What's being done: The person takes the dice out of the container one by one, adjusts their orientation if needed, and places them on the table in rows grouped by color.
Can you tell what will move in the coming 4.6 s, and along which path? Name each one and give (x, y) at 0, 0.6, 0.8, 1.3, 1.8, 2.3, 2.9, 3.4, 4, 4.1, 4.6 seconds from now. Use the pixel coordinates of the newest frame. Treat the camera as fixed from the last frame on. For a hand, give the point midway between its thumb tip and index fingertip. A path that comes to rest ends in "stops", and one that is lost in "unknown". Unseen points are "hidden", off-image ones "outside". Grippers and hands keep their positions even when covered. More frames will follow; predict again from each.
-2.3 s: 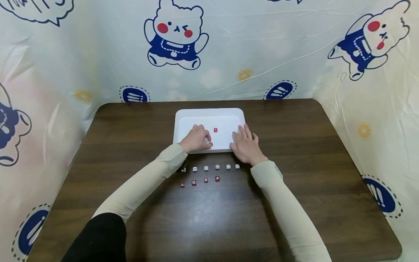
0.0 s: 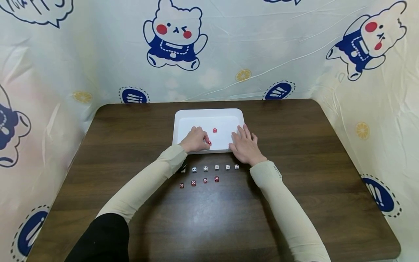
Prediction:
red die: (209, 143) (211, 141) (212, 141) (214, 145) (221, 157) (225, 169) (227, 176) stops
left hand: (202, 146) (203, 144) (204, 144) (206, 147) (212, 159) (217, 172) (219, 179) (218, 180) (217, 177) (217, 173) (207, 131)

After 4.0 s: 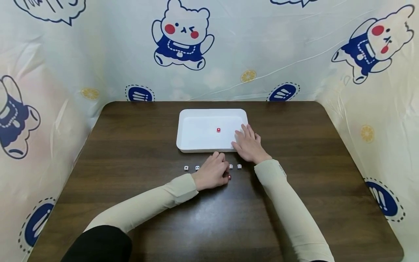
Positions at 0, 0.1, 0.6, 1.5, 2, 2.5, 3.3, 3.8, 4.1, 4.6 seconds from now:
red die: (219, 130) (219, 130) (219, 130) (219, 129) (219, 130) (219, 129) (219, 131) (220, 132) (221, 134) (227, 139)
left hand: (221, 176) (220, 171) (212, 131) (211, 129) (212, 131) (212, 131) (211, 132) (213, 135) (214, 137) (220, 142)
right hand: (228, 136) (229, 135) (237, 134) unknown

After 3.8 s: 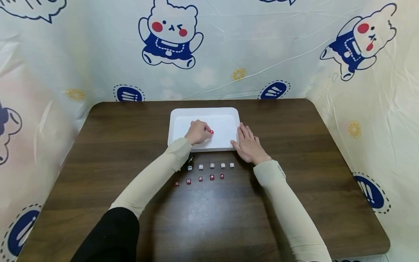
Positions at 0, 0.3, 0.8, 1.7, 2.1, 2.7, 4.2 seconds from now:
red die: (211, 132) (213, 133) (219, 139) (229, 159) (231, 167) (232, 174) hidden
left hand: (205, 134) (206, 136) (212, 141) (222, 162) (225, 169) (226, 176) unknown

